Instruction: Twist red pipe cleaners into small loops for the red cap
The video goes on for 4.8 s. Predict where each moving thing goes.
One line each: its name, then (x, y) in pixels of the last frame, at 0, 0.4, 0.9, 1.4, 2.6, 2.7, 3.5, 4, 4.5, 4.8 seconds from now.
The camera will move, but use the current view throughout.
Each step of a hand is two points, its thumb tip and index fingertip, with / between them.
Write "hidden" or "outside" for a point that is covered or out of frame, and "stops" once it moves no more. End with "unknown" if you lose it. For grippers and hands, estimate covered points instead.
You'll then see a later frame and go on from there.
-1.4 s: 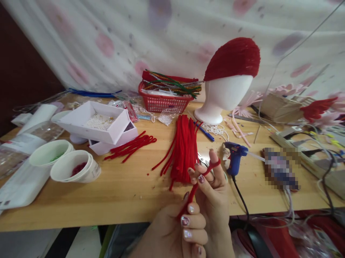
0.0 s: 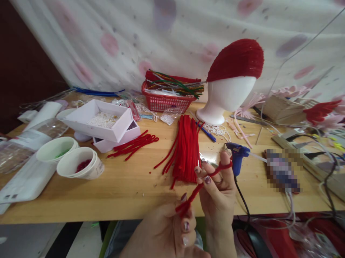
red pipe cleaner: (202, 185) (200, 186) (195, 183) (197, 188) (195, 184) (195, 183) (199, 183) (201, 184) (201, 190) (193, 186)
left hand: (185, 198)/(188, 213) (193, 206)/(181, 216) (188, 198)/(193, 213) (191, 204)/(185, 227) unknown
right hand: (206, 173)/(226, 153) (201, 174)/(219, 154) (198, 171)/(214, 151) (201, 173)/(217, 151) (202, 173)/(220, 154) (199, 171)/(217, 152) (204, 171)/(224, 154) (207, 172)/(225, 153) (257, 180)/(217, 161) (261, 183)/(213, 163)

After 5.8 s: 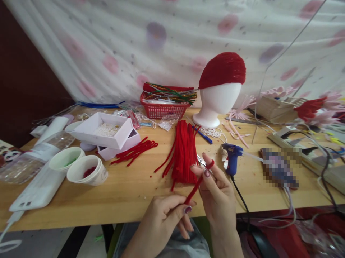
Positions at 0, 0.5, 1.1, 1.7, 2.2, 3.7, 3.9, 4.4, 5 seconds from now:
red pipe cleaner: (197, 184) (197, 186) (197, 181) (193, 181) (172, 176) (164, 184) (154, 174) (143, 149) (136, 159)
left hand: (192, 201)/(195, 214) (189, 207)/(195, 202) (183, 207)/(184, 200) (178, 203)/(176, 213) (171, 177)/(173, 179) (167, 183)/(173, 173) (155, 174)/(160, 165) (159, 150)/(161, 147) (168, 166)/(177, 159)
right hand: (203, 170)/(204, 155) (199, 180)/(203, 158) (199, 170)/(211, 148) (203, 163)/(202, 150) (181, 180)/(160, 172) (222, 168)/(212, 166) (233, 171)/(218, 182) (223, 172)/(202, 188) (202, 170)/(191, 164)

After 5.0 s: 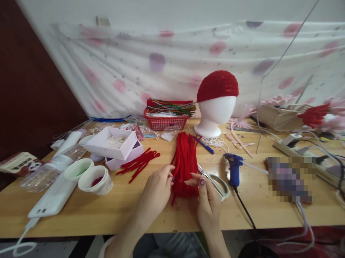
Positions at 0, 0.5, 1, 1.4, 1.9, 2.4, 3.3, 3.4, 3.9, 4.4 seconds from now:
red pipe cleaner: (176, 161) (169, 129) (157, 198) (179, 167) (195, 183) (182, 184) (182, 184) (182, 184) (182, 184) (178, 189)
left hand: (169, 177)/(177, 169) (151, 168)/(153, 162) (117, 217)/(119, 214) (165, 198)/(166, 203) (166, 201)/(167, 213) (151, 215)/(159, 213) (151, 210)/(158, 207) (152, 210)/(158, 207) (151, 209)/(151, 219) (150, 204)/(151, 218)
right hand: (200, 180)/(190, 175) (188, 181)/(192, 163) (193, 183)/(187, 180) (186, 186)/(183, 204) (162, 195)/(164, 195) (159, 190)/(164, 203) (160, 187)/(162, 198) (160, 187)/(162, 198) (158, 189)/(158, 200) (205, 182)/(199, 173)

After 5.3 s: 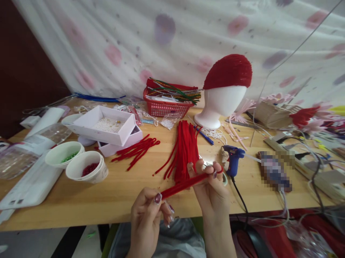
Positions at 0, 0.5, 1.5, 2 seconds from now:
red pipe cleaner: (189, 183) (201, 177) (199, 180) (207, 183)
left hand: (164, 191)/(161, 205) (156, 180)/(161, 185) (171, 188)/(181, 206) (139, 164)/(144, 153)
right hand: (213, 174)/(219, 167) (220, 167)/(226, 163) (218, 167)/(224, 160) (223, 171)/(229, 170)

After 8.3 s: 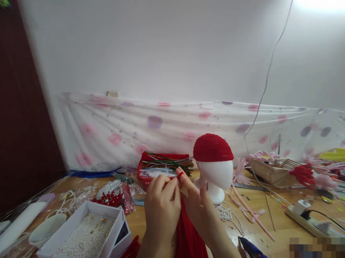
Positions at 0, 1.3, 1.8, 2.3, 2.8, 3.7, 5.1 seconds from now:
red pipe cleaner: (180, 179) (175, 187) (178, 180) (181, 172) (188, 203) (179, 180) (183, 196)
left hand: (175, 181)/(181, 183) (182, 176)/(187, 177) (183, 181)/(183, 186) (176, 182)/(177, 171) (183, 177)/(194, 188) (180, 186)/(178, 199) (188, 189)/(183, 198)
right hand: (202, 180)/(176, 172) (190, 188)/(178, 172) (212, 177)/(175, 171) (222, 180)/(185, 164) (224, 170)/(193, 172) (179, 202)/(176, 172) (225, 172)/(181, 176)

